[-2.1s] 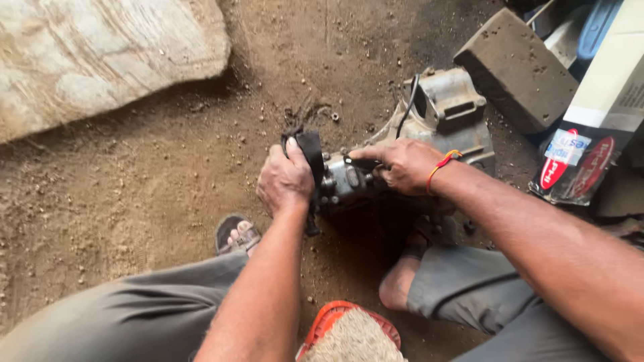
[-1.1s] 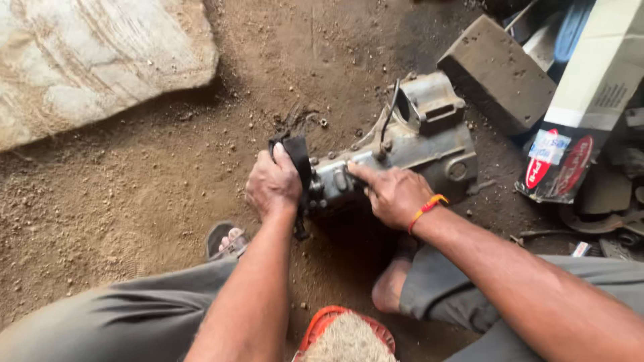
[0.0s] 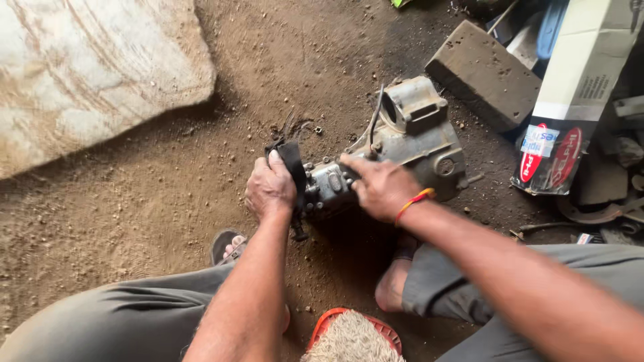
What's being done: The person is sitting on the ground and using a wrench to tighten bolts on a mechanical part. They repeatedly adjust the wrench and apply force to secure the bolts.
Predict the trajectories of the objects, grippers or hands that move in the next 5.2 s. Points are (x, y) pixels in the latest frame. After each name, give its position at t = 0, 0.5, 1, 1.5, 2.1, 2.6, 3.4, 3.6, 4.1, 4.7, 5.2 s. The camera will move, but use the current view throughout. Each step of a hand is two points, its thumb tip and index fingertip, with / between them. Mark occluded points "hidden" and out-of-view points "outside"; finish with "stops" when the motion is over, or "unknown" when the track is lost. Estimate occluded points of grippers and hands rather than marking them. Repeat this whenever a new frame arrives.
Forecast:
black cloth rag: (294, 171) (327, 166) (332, 246) (322, 185) (326, 193) (329, 193) (328, 186) (326, 193) (329, 190) (328, 191) (317, 172)
long flat hacksaw blade: (349, 173) (380, 144) (400, 141) (398, 151) (412, 259) (421, 266) (356, 168) (355, 168) (354, 169) (352, 170) (364, 164)
left hand: (273, 152)/(271, 166) (315, 139)/(312, 140) (322, 246)/(322, 240) (324, 170)/(309, 168) (332, 161)/(329, 167) (333, 172)/(330, 165) (325, 176)/(319, 160) (326, 174)/(318, 157) (324, 172)/(321, 154) (306, 156)/(307, 160) (282, 124)/(270, 136)
right hand: (359, 183)/(347, 154) (392, 161)/(377, 118) (408, 161)/(390, 111) (413, 176)/(396, 128) (384, 213)/(372, 187) (376, 214)/(362, 183) (362, 197)/(350, 176) (363, 201)/(348, 180) (351, 178)/(338, 167) (372, 181)/(360, 165) (367, 177)/(353, 160)

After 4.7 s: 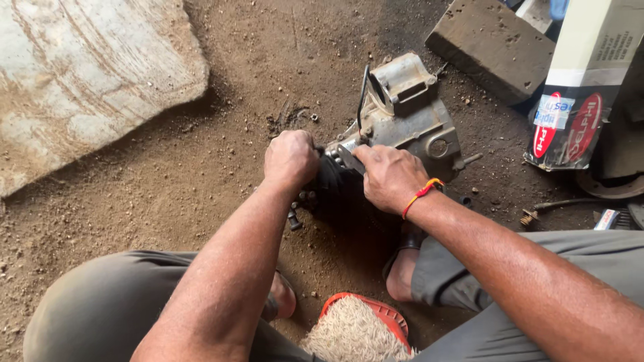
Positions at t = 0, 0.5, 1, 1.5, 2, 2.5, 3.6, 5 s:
black cloth rag: (332, 183) (318, 165) (139, 19) (313, 148) (303, 128) (297, 140) (334, 185) (329, 185)
long flat hacksaw blade: (351, 161) (358, 154) (367, 145) (388, 136) (388, 122) (382, 127) (372, 132) (398, 262)
left hand: (307, 150)/(310, 154) (280, 121)/(270, 133) (241, 66)/(240, 69) (310, 166)/(317, 152) (297, 122)/(298, 125) (314, 174)/(308, 174) (337, 164)/(325, 160) (341, 139)/(324, 140)
right hand: (371, 170)/(359, 155) (364, 167)/(349, 151) (393, 151)/(369, 125) (413, 147)/(392, 116) (412, 135)/(389, 109) (404, 141)/(385, 113) (399, 147)/(378, 122) (357, 182)/(352, 142)

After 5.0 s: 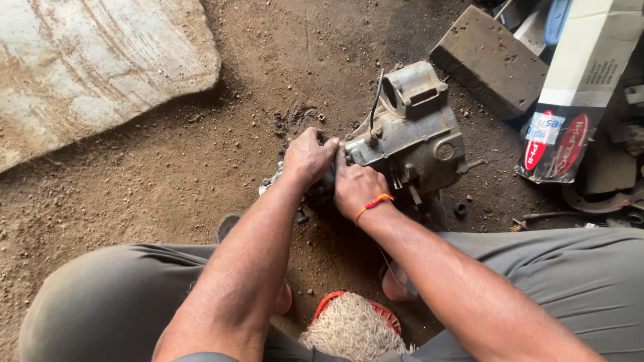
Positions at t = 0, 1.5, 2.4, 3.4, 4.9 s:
black cloth rag: (322, 185) (335, 193) (310, 191) (322, 184) (322, 193)
long flat hacksaw blade: (386, 259) hidden (378, 245) (362, 246) (304, 74)
left hand: (337, 140)/(319, 141) (339, 172)/(340, 159) (266, 158)/(264, 156) (304, 143)/(289, 152) (298, 160)/(286, 171)
right hand: (350, 182)/(347, 144) (357, 215)/(354, 170) (352, 205)/(346, 180) (343, 204)/(345, 213) (285, 56)/(292, 59)

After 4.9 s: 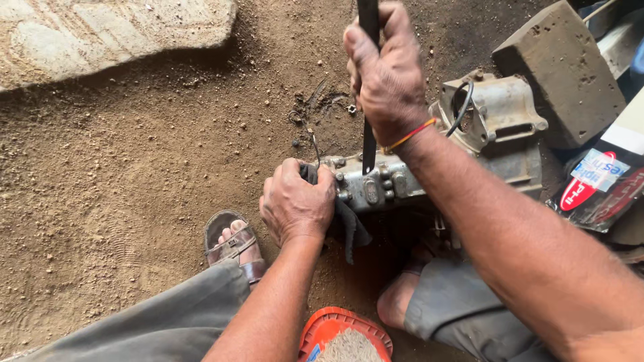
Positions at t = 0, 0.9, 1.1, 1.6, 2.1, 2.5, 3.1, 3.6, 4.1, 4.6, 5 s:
long flat hacksaw blade: (369, 60) (364, 68) (373, 67) (390, 187) (424, 78) (394, 75) (434, 88) (425, 74) (420, 71) (402, 71) (354, 74)
right hand: (348, 25)/(357, 31) (347, 120)/(360, 112) (363, 141)/(383, 118) (368, 189)/(384, 175) (374, 141)/(386, 134) (359, 153)/(373, 147) (376, 140)/(386, 136) (373, 137)/(381, 139) (377, 133)/(391, 128) (369, 134)/(386, 129) (353, 159)/(368, 134)

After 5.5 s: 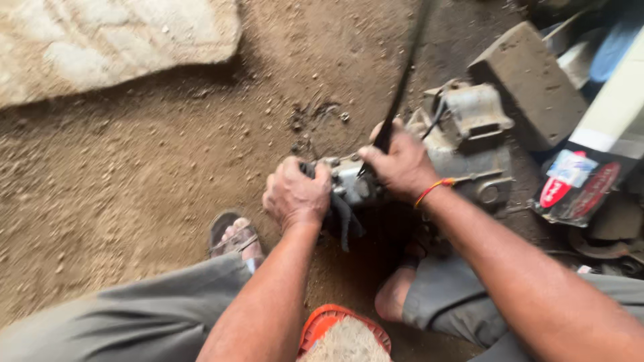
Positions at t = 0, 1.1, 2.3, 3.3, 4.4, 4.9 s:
black cloth rag: (340, 209) (342, 208) (342, 205) (335, 206) (332, 206) (327, 205)
long flat hacksaw blade: (402, 84) (395, 81) (381, 112) (531, 173) (453, 220) (445, 188)
left hand: (323, 160)/(304, 162) (324, 158)/(305, 163) (324, 159)/(306, 164) (314, 159)/(297, 166) (310, 157)/(296, 166) (306, 160)/(292, 169)
right hand: (365, 148)/(377, 140) (356, 143)/(368, 136) (361, 154)/(363, 143) (432, 167)/(433, 156) (412, 174)/(411, 164) (402, 171)/(400, 160)

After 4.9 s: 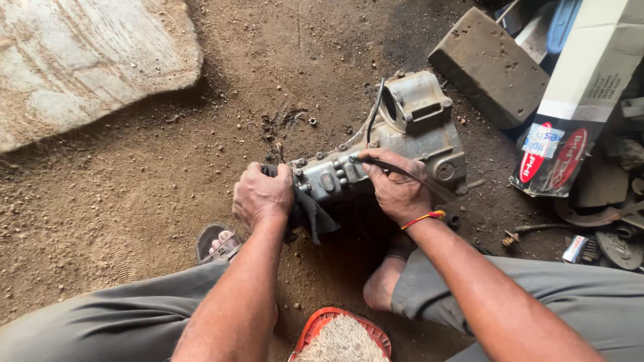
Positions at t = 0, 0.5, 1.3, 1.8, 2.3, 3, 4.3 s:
black cloth rag: (307, 209) (311, 208) (313, 210) (315, 214) (317, 211) (315, 211) (322, 217)
long flat hacksaw blade: (411, 177) (440, 168) (412, 153) (441, 89) (408, 172) (419, 187) (434, 245)
right hand: (367, 166)/(364, 156) (376, 164)/(375, 157) (363, 156)/(360, 150) (364, 146)/(359, 137) (359, 171)/(355, 164) (366, 174)/(360, 165) (367, 195)/(363, 183)

